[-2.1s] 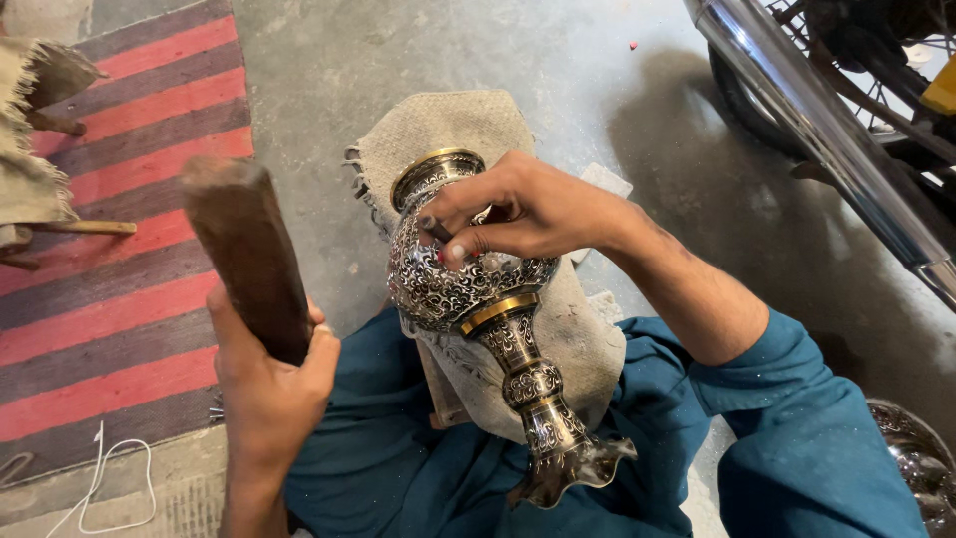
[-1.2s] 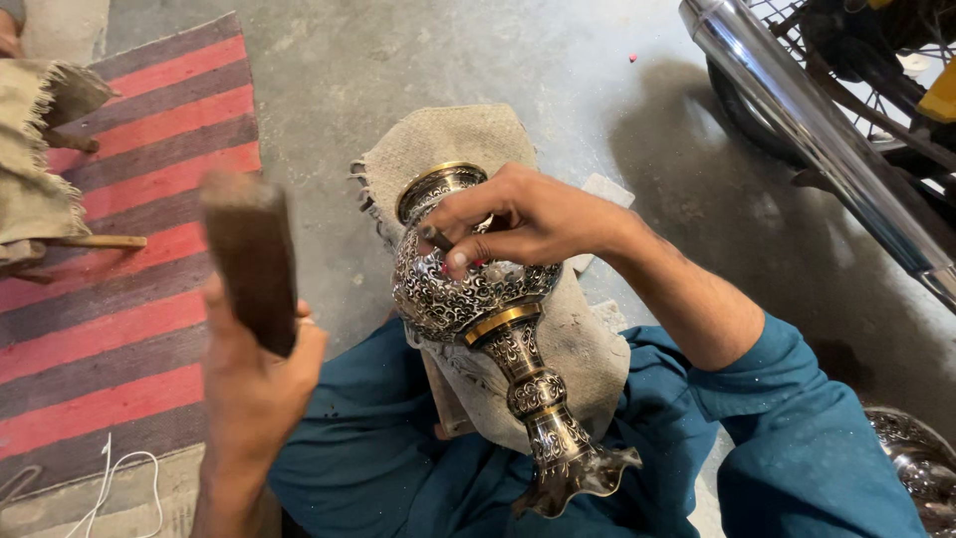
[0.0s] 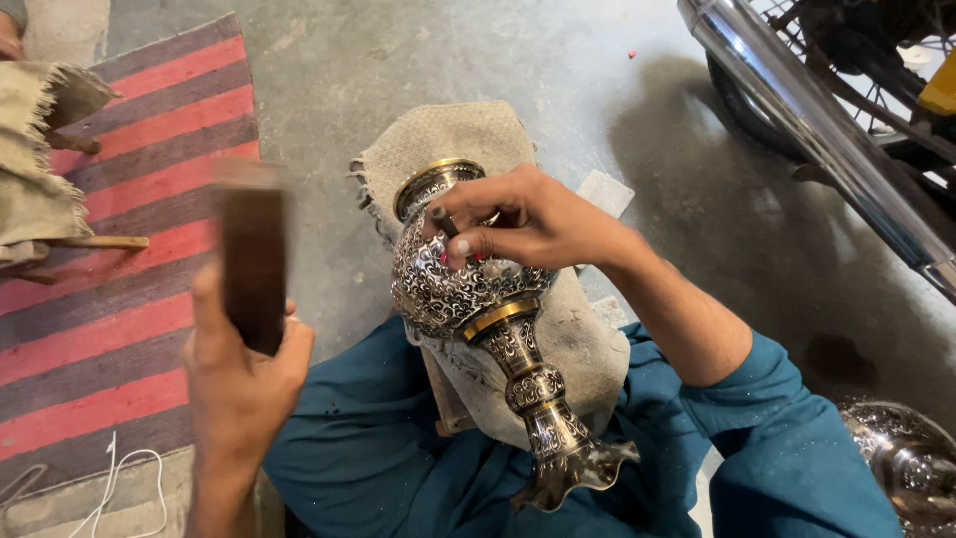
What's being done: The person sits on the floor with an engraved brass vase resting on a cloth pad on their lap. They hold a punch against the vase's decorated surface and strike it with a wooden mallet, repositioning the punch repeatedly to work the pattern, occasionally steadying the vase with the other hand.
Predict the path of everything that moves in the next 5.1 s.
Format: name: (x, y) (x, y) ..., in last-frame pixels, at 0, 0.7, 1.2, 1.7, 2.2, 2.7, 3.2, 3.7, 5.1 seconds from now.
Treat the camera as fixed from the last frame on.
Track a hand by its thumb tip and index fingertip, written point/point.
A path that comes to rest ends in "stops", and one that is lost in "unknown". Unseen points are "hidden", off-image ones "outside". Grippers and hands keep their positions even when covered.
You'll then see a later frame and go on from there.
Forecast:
dark wooden mallet: (254, 281) (292, 274) (314, 224) (287, 264) (418, 434) (406, 477) (406, 477) (406, 477) (419, 439)
small metal punch: (450, 229) (466, 209) (475, 213) (498, 177) (627, 301) (610, 341) (641, 328) (624, 352) (487, 286)
left hand: (299, 312)/(246, 249) (303, 322)/(260, 233) (300, 293)/(284, 178) (278, 308)/(281, 207) (428, 452)/(412, 397) (621, 530)/(631, 465) (591, 483)/(567, 474) (569, 489)/(535, 483) (435, 465)/(420, 444)
right hand: (457, 251)/(423, 221) (462, 228)/(441, 201) (468, 233)/(460, 202) (493, 186)/(483, 171) (637, 304)/(627, 284) (625, 334)/(614, 323) (659, 323)/(641, 307) (647, 358)/(623, 331) (479, 300)/(473, 278)

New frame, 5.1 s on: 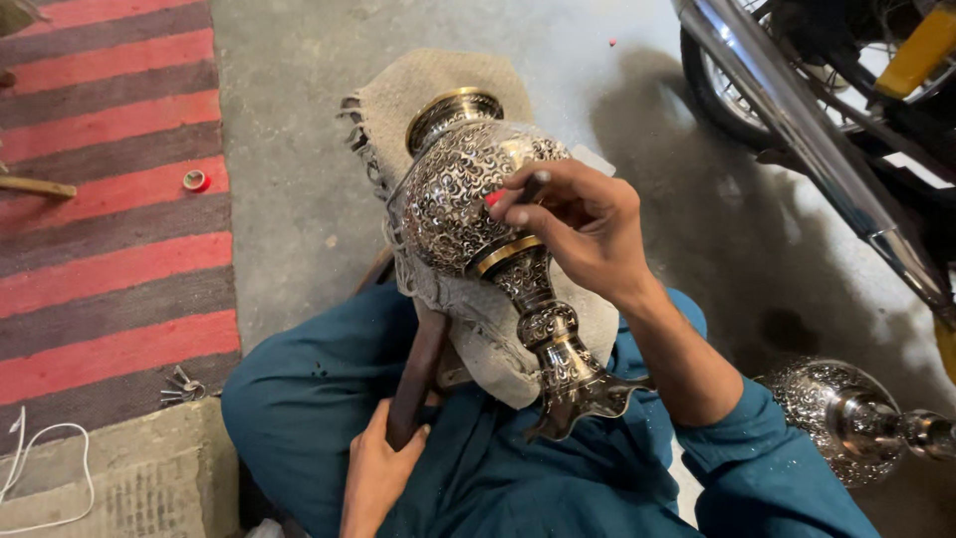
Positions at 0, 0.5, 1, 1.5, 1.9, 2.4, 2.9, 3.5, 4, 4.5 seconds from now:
dark wooden mallet: (412, 392) (343, 333) (351, 230) (372, 242) (362, 238) (352, 248) (372, 233) (378, 251) (379, 245) (375, 241)
left hand: (425, 423)/(406, 403) (380, 360)/(336, 321) (297, 263)/(334, 154) (334, 249)/(363, 139) (322, 253)/(344, 151) (322, 245)/(349, 156) (319, 253)/(332, 165) (315, 249)/(351, 176) (337, 258)/(340, 172) (319, 261)/(331, 175)
right hand: (515, 212)/(512, 185) (503, 199)/(501, 176) (500, 202)/(500, 174) (496, 203)/(498, 184) (496, 203)/(498, 182) (501, 204)/(498, 183) (501, 202)/(493, 186) (502, 208)/(490, 186) (498, 210)/(490, 188) (503, 208)/(493, 179)

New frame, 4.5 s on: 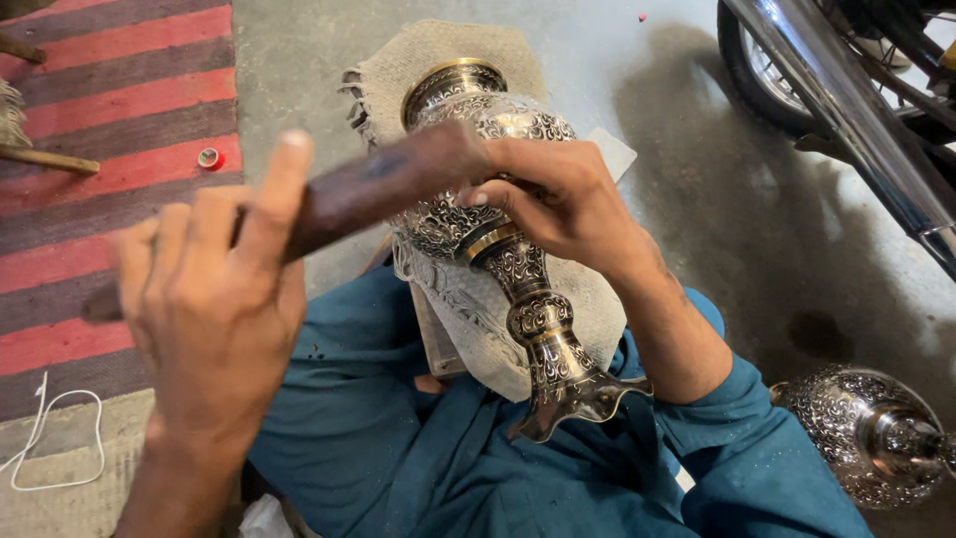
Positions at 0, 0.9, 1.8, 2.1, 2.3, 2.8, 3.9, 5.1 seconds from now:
dark wooden mallet: (311, 217) (337, 322) (310, 235) (318, 239) (280, 239) (209, 246) (351, 321) (300, 155)
small metal punch: hidden (445, 168) (451, 174) (452, 173) (451, 172) (455, 163) (504, 152) (482, 165)
left hand: (277, 239)/(271, 144) (395, 326)/(349, 289) (319, 271)/(256, 184) (302, 279)/(263, 192) (303, 281)/(264, 196) (301, 278)/(227, 231) (419, 326)/(376, 294) (275, 229)/(263, 94)
right hand: (479, 188)/(466, 155) (462, 197)/(436, 153) (466, 201)/(452, 174) (464, 201)/(442, 169) (464, 203)/(441, 171) (465, 191)/(439, 151) (494, 173)/(487, 140) (468, 176)/(467, 148)

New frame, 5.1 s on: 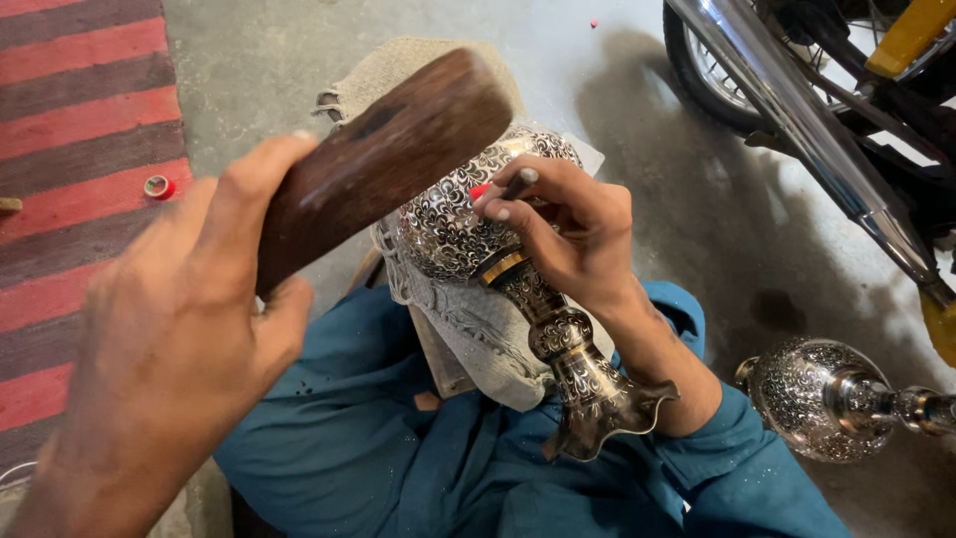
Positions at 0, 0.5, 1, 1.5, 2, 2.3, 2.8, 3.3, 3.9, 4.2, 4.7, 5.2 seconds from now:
dark wooden mallet: (329, 197) (309, 188) (355, 145) (318, 174) (256, 188) (282, 286) (304, 272) (266, 172) (302, 184) (283, 191) (252, 169) (272, 147)
small metal punch: (512, 190) (512, 197) (513, 188) (513, 191) (515, 183) (528, 146) (467, 165) (465, 169) (464, 170) (461, 153) (454, 170) (453, 168)
left hand: (301, 279)/(291, 136) (274, 218)/(340, 90) (279, 207)/(320, 73) (270, 197)/(323, 84) (240, 212)/(289, 118) (363, 308)/(333, 277) (356, 309)/(329, 283) (296, 242)/(235, 146) (285, 227)/(250, 112) (284, 256)/(242, 145) (299, 246)/(233, 151) (302, 235)/(275, 112)
right hand: (497, 202)/(496, 174) (495, 204)/(499, 173) (494, 201)/(494, 177) (497, 200)/(497, 174) (508, 193)/(503, 165) (519, 163)/(514, 129) (467, 192)/(450, 146) (466, 199)/(452, 162) (465, 199)/(452, 169) (461, 184)/(443, 141) (456, 189)/(436, 151) (457, 193)/(447, 171)

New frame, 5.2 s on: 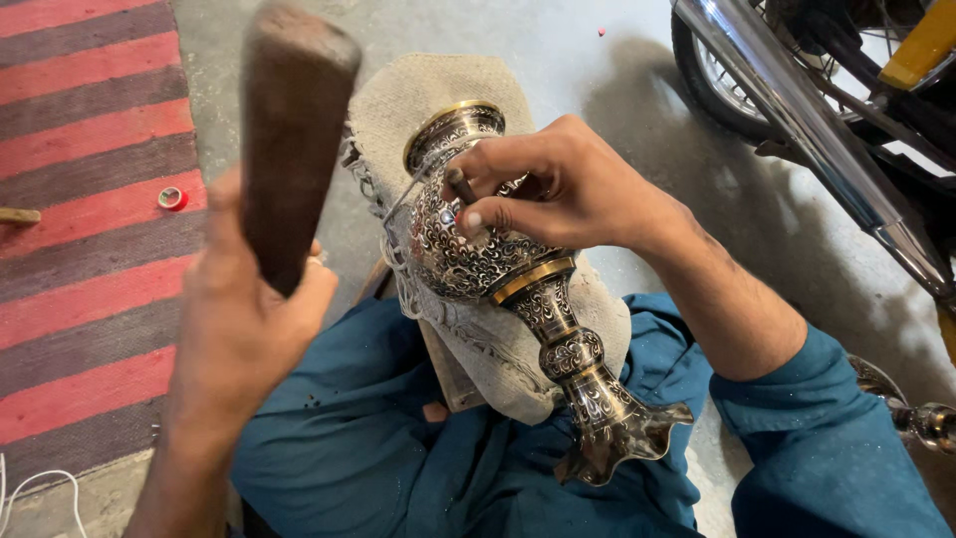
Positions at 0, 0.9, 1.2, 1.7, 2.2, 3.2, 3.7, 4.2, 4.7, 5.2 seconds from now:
dark wooden mallet: (288, 179) (284, 198) (321, 220) (288, 211) (344, 330) (321, 113) (299, 73) (264, 56) (295, 121) (305, 115)
small metal punch: (466, 194) (462, 190) (463, 190) (460, 188) (522, 161) (497, 170) stops
left hand: (317, 263)/(292, 147) (314, 269)/(287, 164) (311, 270)/(277, 160) (304, 279)/(280, 170) (414, 332)/(388, 306) (292, 208)/(281, 41) (280, 205)/(290, 42) (282, 175)/(244, 0) (277, 203)/(244, 55) (287, 226)/(284, 83)
right hand: (470, 219)/(460, 197) (468, 216)/(451, 196) (467, 213)/(453, 196) (472, 213)/(446, 186) (516, 186)/(506, 154) (486, 189)/(482, 151) (481, 192)/(477, 150) (483, 194)/(478, 148) (481, 194)/(477, 155) (485, 191)/(480, 146)

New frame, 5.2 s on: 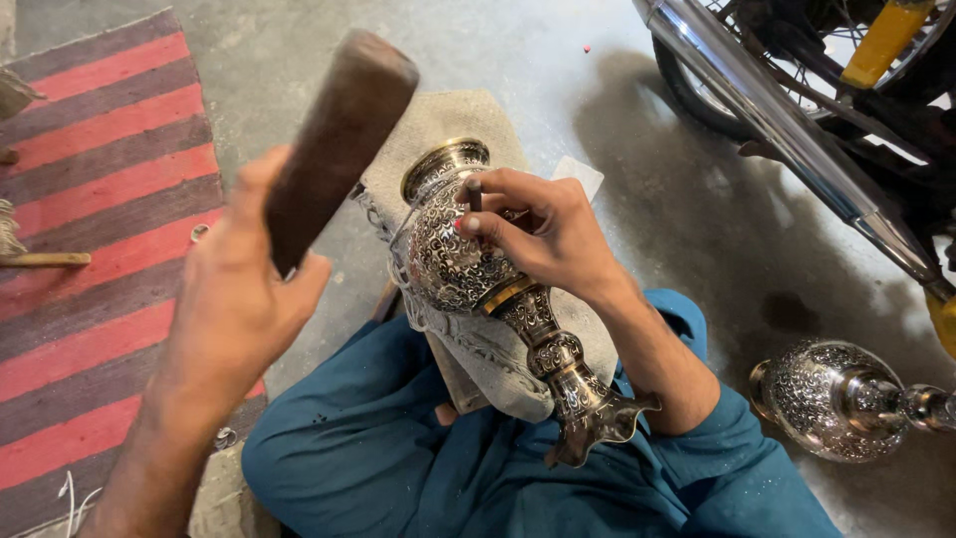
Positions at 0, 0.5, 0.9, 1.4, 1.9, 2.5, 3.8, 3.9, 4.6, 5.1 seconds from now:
dark wooden mallet: (321, 176) (320, 222) (315, 226) (311, 212) (290, 281) (375, 347) (339, 269) (336, 252) (352, 224) (359, 215)
small metal punch: (475, 202) (475, 203) (474, 201) (473, 201) (549, 152) (502, 192) (486, 200) (485, 202) (485, 206) (502, 201)
left hand: (312, 262)/(304, 156) (307, 250)/(311, 150) (309, 251)/(308, 151) (297, 246)/(308, 142) (338, 315)/(309, 282) (438, 352)/(412, 334) (346, 324)/(308, 250) (343, 310)/(302, 218) (321, 287)/(335, 171) (341, 282)/(332, 164)
right hand: (469, 221)/(463, 185) (472, 222)/(463, 185) (471, 220)/(460, 189) (472, 221)/(458, 189) (535, 168)/(524, 146) (496, 212)/(482, 184) (484, 226)/(470, 188) (484, 224)/(467, 186) (485, 225)/(475, 195) (492, 219)/(489, 191)

